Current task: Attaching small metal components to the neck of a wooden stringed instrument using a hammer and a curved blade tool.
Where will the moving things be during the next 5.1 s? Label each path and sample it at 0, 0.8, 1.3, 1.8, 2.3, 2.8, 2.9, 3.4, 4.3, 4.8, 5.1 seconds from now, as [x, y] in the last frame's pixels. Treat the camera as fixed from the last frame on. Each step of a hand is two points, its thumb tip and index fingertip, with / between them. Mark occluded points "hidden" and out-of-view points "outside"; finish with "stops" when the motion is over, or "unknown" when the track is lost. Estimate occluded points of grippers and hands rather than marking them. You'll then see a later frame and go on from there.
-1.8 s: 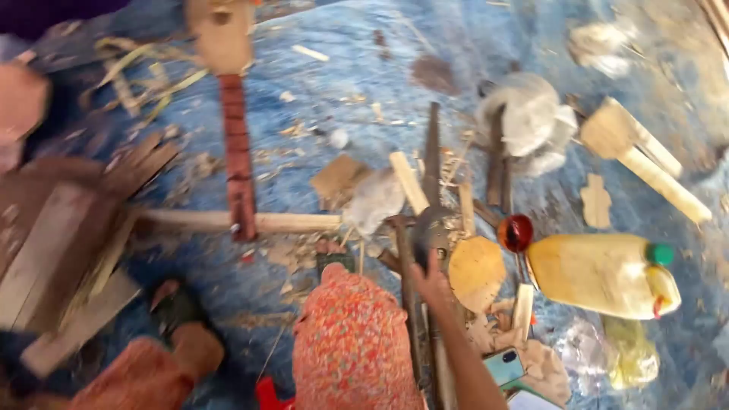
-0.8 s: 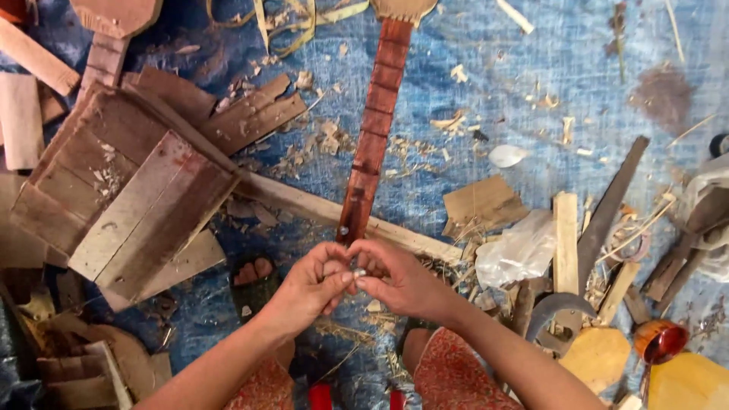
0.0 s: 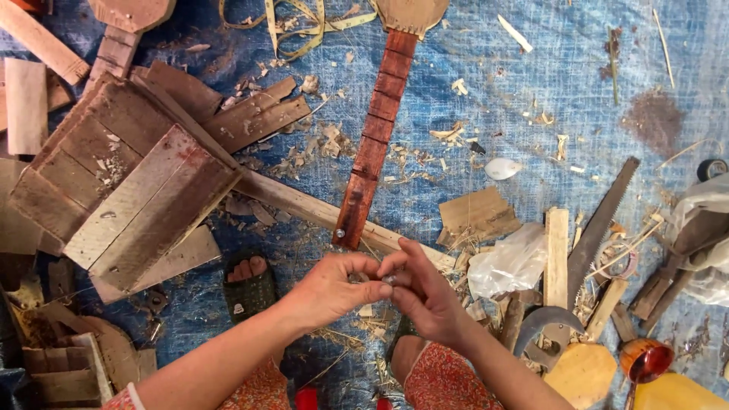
small metal screw: [387, 280] [377, 289] [372, 282] [364, 297] [356, 310] [370, 317] [371, 310] [372, 311] [401, 303] [386, 306] [381, 310]
wooden plank box: [125, 184] [125, 184] [125, 184] [125, 184] [125, 184] [125, 184] [125, 184] [125, 184] [125, 184] [80, 164] [58, 165]
left hand: [384, 293]/[385, 285] [366, 286]/[371, 287] [362, 286]/[368, 291] [360, 298]/[362, 308] [341, 310]/[346, 320] [363, 315]/[349, 332] [361, 315]/[357, 325] [365, 314]/[363, 316] [283, 270]/[284, 283] [33, 216]/[41, 222] outside
right hand: [389, 294]/[400, 235] [380, 295]/[368, 286] [374, 292]/[377, 292] [375, 308]/[362, 291] [367, 317]/[355, 302] [368, 328]/[362, 313] [367, 322]/[363, 306] [374, 321]/[368, 306] [389, 315]/[390, 299] [379, 318]/[382, 305] [376, 320]/[377, 307]

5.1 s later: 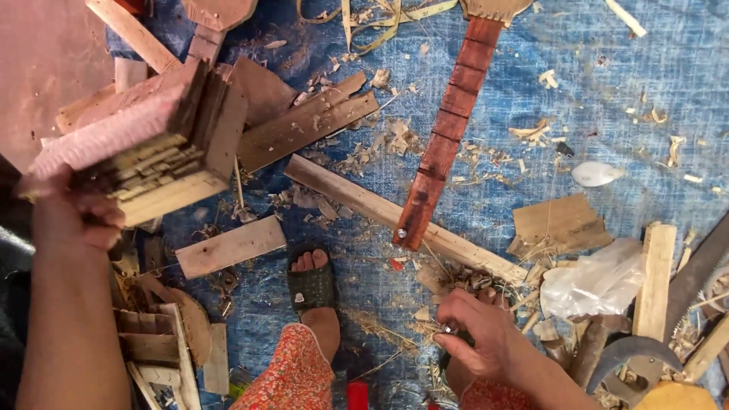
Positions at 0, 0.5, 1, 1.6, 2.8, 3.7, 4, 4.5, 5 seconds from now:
small metal screw: [447, 330] [434, 314] [432, 312] [436, 330] [442, 323] [430, 310] [433, 312] [429, 311] [428, 318]
wooden plank box: [146, 146] [192, 189] stops
left hand: [61, 166]/[82, 176] [273, 271]/[282, 276] [316, 248]/[322, 228] [421, 323]/[422, 329] [406, 321]/[417, 316] [423, 318]/[424, 301] [424, 322]/[423, 308] [418, 316]/[420, 298] [423, 328]/[426, 311]
right hand: [440, 339]/[443, 327] [435, 326]/[429, 311] [433, 325]/[425, 311] [438, 347]/[435, 330] [442, 328]/[454, 318] [444, 325]/[443, 317] [445, 320]/[440, 317] [441, 320]/[440, 316] [438, 326]/[436, 322]

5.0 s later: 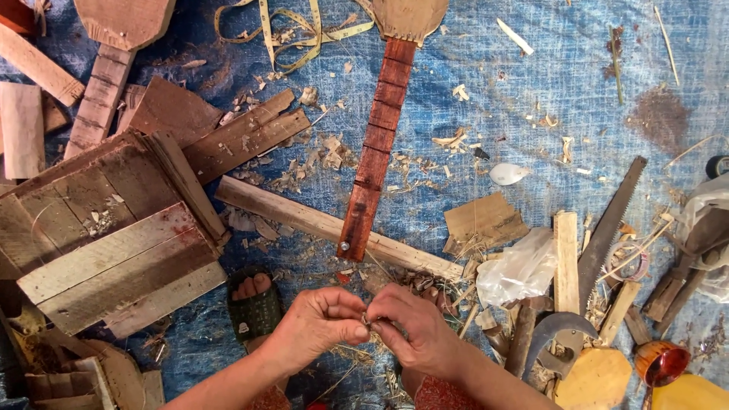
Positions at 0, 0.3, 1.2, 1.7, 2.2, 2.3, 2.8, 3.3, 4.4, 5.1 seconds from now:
small metal screw: [366, 321] [366, 319] [362, 320] [359, 308] [360, 309] [357, 313] [354, 323] [367, 313] [334, 318] [353, 287]
curved sickle blade tool: [539, 338] [539, 338] [539, 338] [539, 338] [539, 338] [539, 338] [539, 338] [539, 338] hidden [550, 361]
left hand: [363, 331]/[365, 315] [366, 333]/[366, 325] [358, 336]/[356, 316] [354, 322]/[357, 304] [351, 311]/[353, 304] [351, 317]/[354, 308] [347, 325]/[353, 316] [357, 310]/[368, 318] [330, 319]/[337, 316] [345, 299]/[346, 275]
right hand: [374, 327]/[371, 323] [373, 322]/[374, 322] [369, 315]/[370, 321] [371, 324]/[368, 319] [389, 309]/[384, 318] [392, 306]/[386, 314] [395, 301]/[394, 313] [400, 302]/[394, 311] [550, 327]/[547, 316] [548, 392]/[549, 376]

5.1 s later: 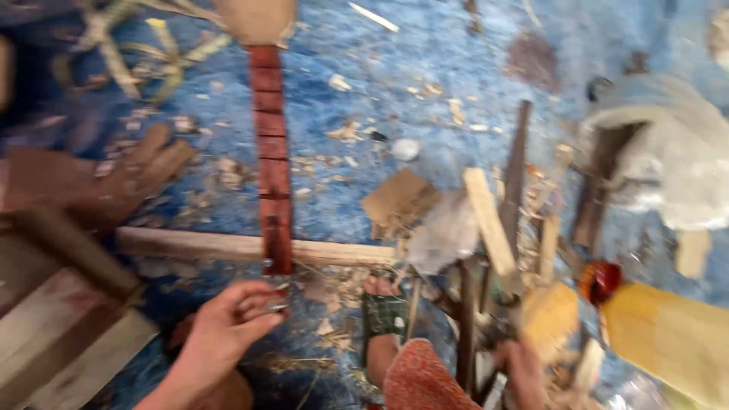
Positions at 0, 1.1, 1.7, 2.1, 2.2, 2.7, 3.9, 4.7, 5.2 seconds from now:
small metal screw: [278, 306] [282, 282] [301, 276] [302, 271] [302, 269] [300, 277] [301, 286] [306, 283] [308, 285]
curved sickle blade tool: [501, 319] [314, 279] [285, 289] [306, 281] [326, 277] [320, 287] [322, 289] [295, 305] [295, 304]
left hand: [271, 320]/[270, 297] [278, 286]/[281, 285] [295, 290]/[296, 284] [299, 284]/[304, 278] [299, 284]/[302, 278] [300, 285]/[303, 280] [309, 300]/[308, 283] [295, 310]/[295, 304] [291, 316]/[283, 319]
right hand: [508, 348]/[506, 333] [344, 318]/[315, 266] [315, 323]/[306, 262] [325, 309]/[298, 258] [355, 316]/[308, 273] [340, 308]/[300, 258] [350, 303]/[308, 275] [321, 329]/[307, 266] [319, 328]/[304, 270]

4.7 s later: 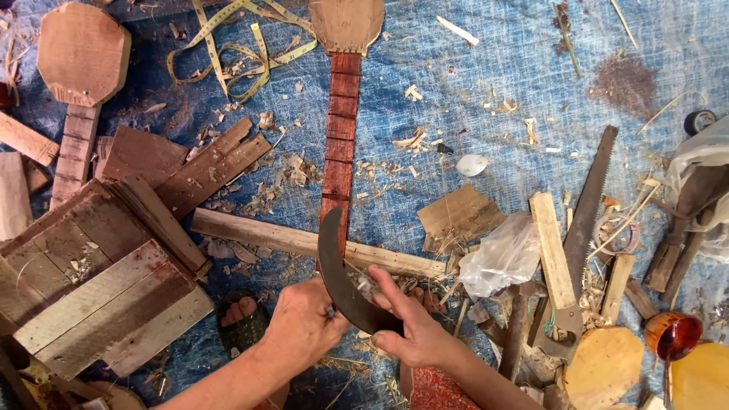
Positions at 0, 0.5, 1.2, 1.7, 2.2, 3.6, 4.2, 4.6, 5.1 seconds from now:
small metal screw: [364, 285] [366, 286] [374, 285] [371, 286] [367, 286] hidden hidden hidden [393, 269]
curved sickle blade tool: [353, 305] [354, 305] [362, 293] [358, 297] [359, 306] [409, 255] [439, 259] [446, 259] [426, 298]
left hand: [352, 309]/[352, 303] [347, 313]/[340, 315] [360, 310]/[368, 295] [359, 303]/[353, 324] [361, 303]/[349, 321] [311, 265]/[317, 257] [321, 262]/[327, 260] [367, 231]/[375, 229] [394, 279]/[398, 269]
right hand: [376, 334]/[366, 266] [373, 332]/[363, 271] [382, 326]/[370, 276] [379, 331]/[369, 277] [373, 341]/[366, 271] [416, 249]/[392, 232] [443, 260]/[431, 235] [449, 270]/[435, 242] [434, 320]/[412, 261]

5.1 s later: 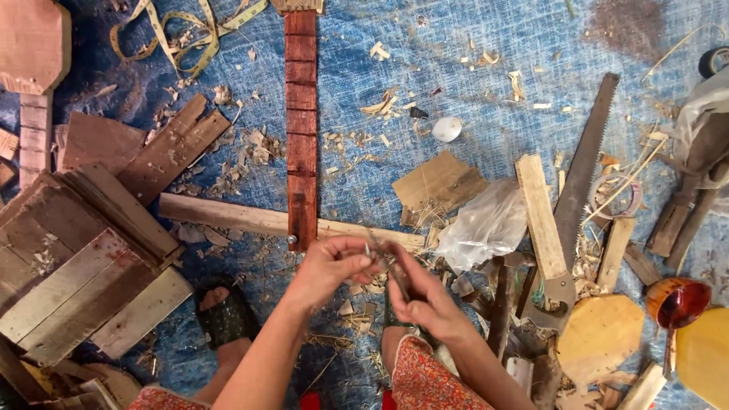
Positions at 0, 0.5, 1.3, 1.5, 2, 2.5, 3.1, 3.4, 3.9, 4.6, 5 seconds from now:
small metal screw: [368, 249] [367, 260] [366, 278] [353, 265] [348, 262] hidden hidden hidden hidden [316, 231] [311, 235]
curved sickle blade tool: [398, 280] [371, 288] [445, 228] [438, 227] stops
left hand: [369, 260]/[374, 249] [359, 270]/[360, 265] [363, 271]/[372, 274] [344, 252]/[363, 255] [342, 250]/[361, 246] [300, 251]/[301, 241] [312, 233]/[304, 220] [310, 232]/[300, 224] [322, 237]/[305, 218] [325, 233]/[316, 226] [314, 238]/[308, 229]
right hand: [402, 304]/[384, 241] [379, 315]/[367, 265] [445, 243]/[446, 207] [428, 232]/[451, 206] [368, 278]/[364, 262] [367, 255]/[365, 248] [324, 222]/[323, 220] [320, 224]/[318, 220] [318, 226]/[319, 221] [320, 239]/[325, 205] [458, 293]/[463, 265]

